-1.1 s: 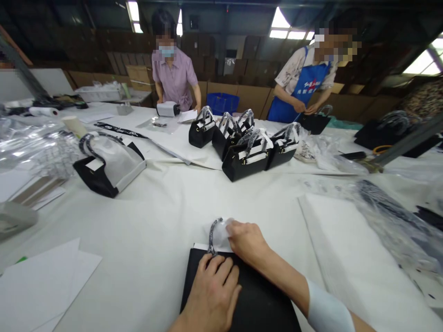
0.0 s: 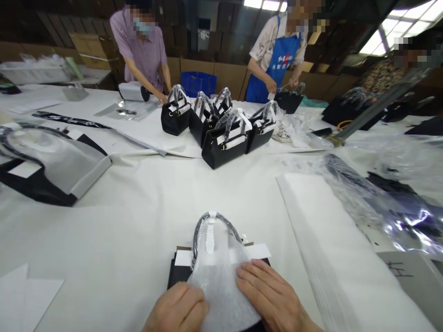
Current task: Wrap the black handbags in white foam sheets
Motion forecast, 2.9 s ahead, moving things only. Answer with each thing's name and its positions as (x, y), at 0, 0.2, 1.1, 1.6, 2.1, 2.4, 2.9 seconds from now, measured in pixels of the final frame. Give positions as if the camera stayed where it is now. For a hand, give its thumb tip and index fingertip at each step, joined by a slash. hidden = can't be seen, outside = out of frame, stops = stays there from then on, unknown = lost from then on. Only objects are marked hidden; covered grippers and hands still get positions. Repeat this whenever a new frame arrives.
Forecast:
black handbag: (221, 295) (221, 295) (221, 295) outside outside outside outside
white foam sheet: (218, 279) (219, 280) (216, 266) (221, 274) outside outside outside
left hand: (193, 306)/(205, 315) (209, 306)/(209, 289) outside/(229, 265) outside/(253, 310) outside/(243, 295) outside/(253, 316) outside
right hand: (259, 299)/(238, 286) (255, 293)/(234, 280) (205, 252)/(214, 251) (285, 264)/(277, 254) outside outside outside

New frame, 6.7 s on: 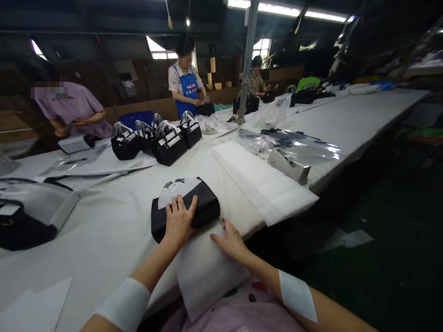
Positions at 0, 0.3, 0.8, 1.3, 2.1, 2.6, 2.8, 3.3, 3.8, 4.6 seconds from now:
white foam sheet: (206, 272) (197, 265) (209, 271) (215, 266) (211, 262) (203, 255) (202, 250) (210, 270) (203, 266) (190, 219)
left hand: (192, 228)/(195, 196) (190, 230)/(198, 198) (197, 230)/(200, 200) (191, 192)/(191, 191) (190, 205)/(191, 206) (175, 206)/(179, 197) (175, 212)/(182, 203) (198, 227)/(190, 203) (197, 227)/(191, 204) (182, 217)/(182, 206)
right hand: (213, 235)/(219, 220) (205, 235)/(205, 234) (223, 245)/(220, 235) (195, 229)/(192, 204) (195, 201)/(185, 192) (193, 199)/(190, 200) (196, 202)/(191, 202) (201, 232)/(193, 220) (223, 275)/(222, 283) (183, 203)/(192, 202)

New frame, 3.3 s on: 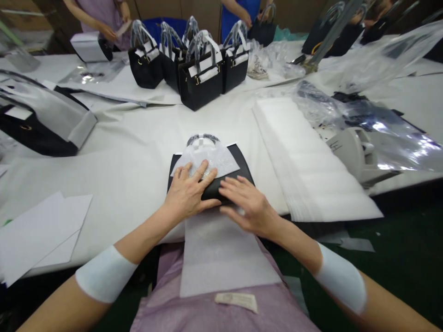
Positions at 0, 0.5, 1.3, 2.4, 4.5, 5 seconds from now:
white foam sheet: (221, 251) (215, 243) (212, 189) (215, 178) hidden hidden
piece of clear tape: hidden hidden hidden hidden (395, 170) (410, 183)
left hand: (219, 200)/(216, 169) (218, 200)/(217, 171) (202, 182)/(205, 169) (197, 164)/(186, 172) unknown
right hand: (224, 213)/(217, 195) (236, 265)/(231, 266) (208, 168)/(219, 169) (221, 151)/(225, 151) (403, 163)/(398, 167) (417, 179)/(420, 186)

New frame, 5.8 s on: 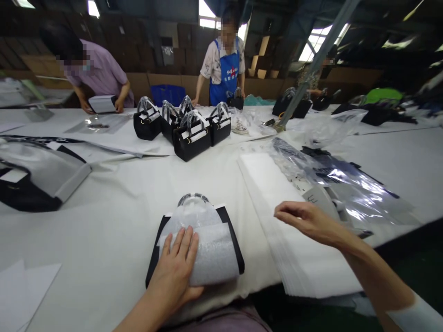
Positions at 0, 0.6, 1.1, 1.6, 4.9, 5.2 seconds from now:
piece of clear tape: (275, 217) (210, 225) (208, 215) (199, 225) (208, 235) (208, 235)
piece of clear tape: hidden hidden hidden hidden (378, 271) (323, 218)
right hand: (277, 211)/(276, 217) (211, 230)/(210, 228) (211, 226)/(206, 212) (188, 206)/(185, 199) (385, 267)/(386, 277) (327, 217)/(325, 222)

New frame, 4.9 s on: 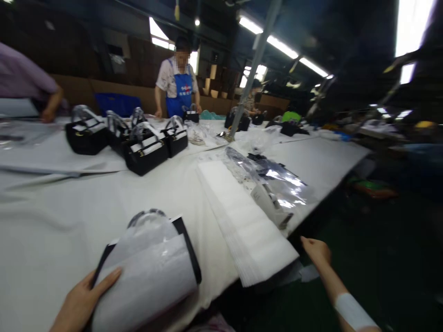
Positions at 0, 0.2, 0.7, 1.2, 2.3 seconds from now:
piece of clear tape: (300, 239) (262, 207) (111, 263) (109, 257) (119, 234)
right hand: (303, 234)/(305, 241) (264, 205)/(264, 209) (118, 265)/(118, 267) (115, 262)/(113, 256) (112, 233)/(115, 225)

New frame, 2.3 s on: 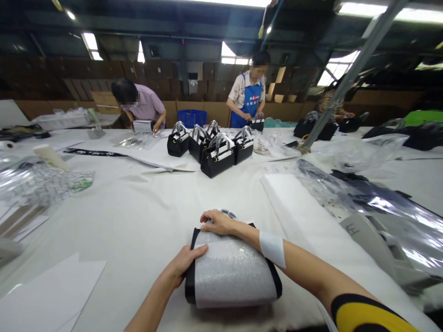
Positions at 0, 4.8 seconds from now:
black handbag: (232, 263) (108, 172)
white foam sheet: (232, 267) (114, 163)
right hand: (201, 225)/(201, 219) (252, 223)/(251, 226)

